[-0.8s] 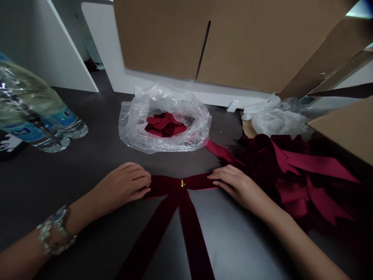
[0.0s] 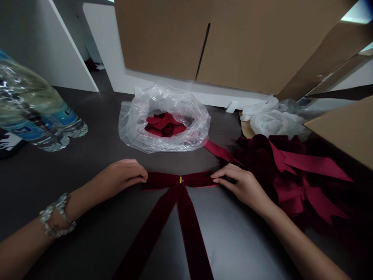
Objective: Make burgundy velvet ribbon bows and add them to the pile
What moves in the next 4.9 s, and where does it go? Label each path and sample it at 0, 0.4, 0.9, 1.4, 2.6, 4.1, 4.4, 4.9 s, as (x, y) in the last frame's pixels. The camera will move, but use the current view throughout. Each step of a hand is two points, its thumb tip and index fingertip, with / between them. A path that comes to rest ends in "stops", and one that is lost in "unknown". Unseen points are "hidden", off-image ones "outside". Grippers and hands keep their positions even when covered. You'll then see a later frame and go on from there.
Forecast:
burgundy velvet ribbon bow: (181, 183) (180, 181) (184, 181) (182, 181) (179, 177) (177, 174) (176, 175) (172, 176)
short burgundy velvet strip: hidden hidden hidden hidden hidden hidden (153, 120) (148, 132)
left hand: (145, 179)/(146, 181) (153, 180)/(154, 178) (182, 185)/(182, 185) (179, 189)/(181, 181) (174, 184)/(184, 172) (171, 181)/(177, 178) (172, 181)/(178, 178) (153, 142)/(146, 136)
right hand: (215, 179)/(213, 179) (201, 189)/(201, 189) (205, 193)/(199, 194) (196, 178)/(193, 175) (182, 190)/(177, 182) (162, 122)/(160, 123) (165, 123)/(157, 121) (152, 133)/(155, 131)

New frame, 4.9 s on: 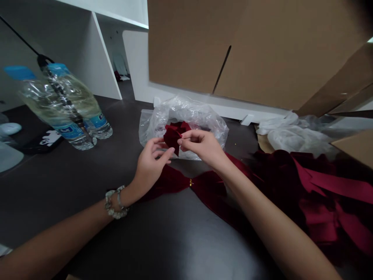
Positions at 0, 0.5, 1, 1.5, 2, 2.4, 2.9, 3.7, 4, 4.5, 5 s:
short burgundy velvet strip: (172, 140) (172, 145) (178, 160) (182, 171) (183, 166) (183, 166) (183, 165) (183, 163) (183, 163) (184, 160) (194, 177)
short burgundy velvet strip: (176, 137) (195, 127) hidden hidden hidden hidden hidden hidden hidden hidden hidden
left hand: (176, 149)/(168, 143) (175, 146)/(170, 146) (179, 144)/(185, 151) (180, 167)/(179, 164) (183, 172)/(180, 164) (180, 170)/(179, 164) (180, 169)/(178, 163) (180, 167)/(175, 162) (180, 166)/(175, 163) (176, 159)/(174, 160) (181, 189)/(187, 191)
right hand: (177, 141)/(179, 140) (197, 129)/(201, 129) (187, 158)/(188, 158) (186, 184)/(185, 172) (187, 168)/(189, 163) (186, 170)/(186, 168) (185, 170)/(186, 168) (185, 168)/(187, 166) (187, 168)/(187, 166) (194, 159)/(191, 159) (196, 168)/(199, 168)

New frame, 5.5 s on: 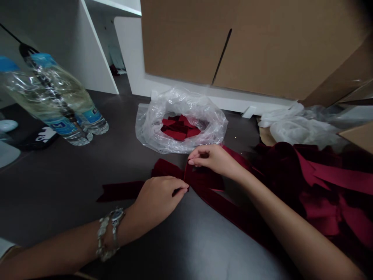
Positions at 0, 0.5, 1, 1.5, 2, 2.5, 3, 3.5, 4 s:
short burgundy velvet strip: (188, 174) (202, 193) (200, 194) (199, 193) (194, 187) (193, 173) (190, 172) (187, 175) (187, 175)
left hand: (184, 188)/(189, 190) (187, 179)/(191, 179) (189, 181)/(187, 182) (187, 181)/(188, 181) (188, 181)/(188, 175) (185, 181)/(186, 180) (183, 184)/(184, 185) (183, 188)/(186, 190) (184, 193)/(184, 190)
right hand: (189, 162)/(190, 162) (201, 180)/(199, 178) (200, 180)/(197, 179) (198, 180)/(197, 178) (198, 171)/(197, 170) (198, 160)/(197, 160) (192, 159)/(193, 160) (188, 164)/(188, 164) (188, 167)/(188, 169)

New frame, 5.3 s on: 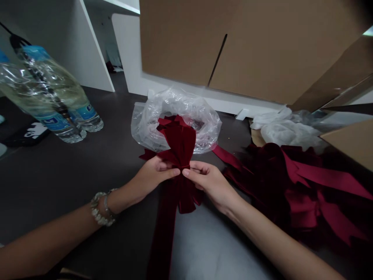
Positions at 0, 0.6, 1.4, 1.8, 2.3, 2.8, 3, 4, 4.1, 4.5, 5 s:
burgundy velvet ribbon bow: (181, 170) (185, 173) (173, 168) (179, 173) (175, 178) (158, 185) (127, 190) (86, 145) (83, 143) (75, 139) (72, 139)
short burgundy velvet strip: (181, 171) (185, 176) (182, 172) (180, 175) (176, 178) hidden hidden hidden hidden hidden hidden
left hand: (182, 170)/(180, 163) (184, 176)/(183, 170) (175, 167)/(172, 169) (183, 178)/(175, 185) (182, 177)/(172, 185) (169, 181)/(163, 179) (143, 171)/(144, 187) (89, 146)/(96, 153) (84, 143)/(91, 149) (80, 139)/(86, 144) (78, 139)/(81, 144)
right hand: (182, 171)/(178, 167) (188, 175)/(184, 175) (184, 176)/(185, 169) (187, 167)/(187, 168) (213, 158)/(219, 131) (162, 192)/(173, 191) (140, 179)/(152, 191) outside outside outside outside

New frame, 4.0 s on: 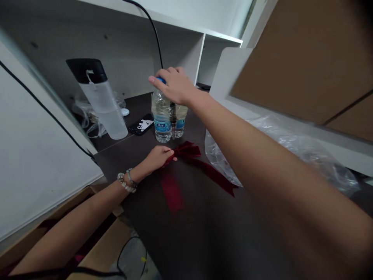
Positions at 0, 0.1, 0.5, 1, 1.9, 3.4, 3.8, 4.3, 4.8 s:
burgundy velvet ribbon bow: (178, 152) (176, 149) (175, 146) (174, 146) (174, 160) (170, 165) (173, 145) stops
left hand: (174, 151)/(177, 159) (172, 147)/(175, 154) (172, 144)/(174, 149) (172, 144)/(173, 149) (172, 156)/(170, 166) (168, 165)/(172, 168) (170, 145)/(173, 147) (170, 145)/(171, 146) (168, 145)/(175, 145)
right hand: (150, 76)/(156, 80) (151, 78)/(155, 81) (150, 84)/(156, 81) (150, 85)/(156, 81) (164, 126)/(158, 113) (146, 76)/(157, 83) (149, 76)/(159, 84) stops

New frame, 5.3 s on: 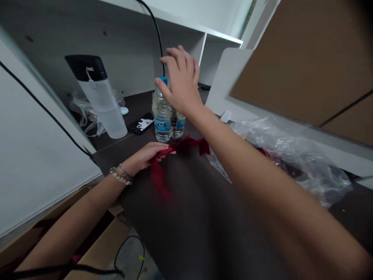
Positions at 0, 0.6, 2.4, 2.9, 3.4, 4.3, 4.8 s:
burgundy velvet ribbon bow: (175, 148) (217, 227) outside hidden hidden hidden hidden
left hand: (171, 147)/(174, 149) (199, 227)/(220, 234) outside outside outside (308, 265)/outside outside
right hand: (158, 81)/(158, 73) (237, 258)/(218, 240) unknown

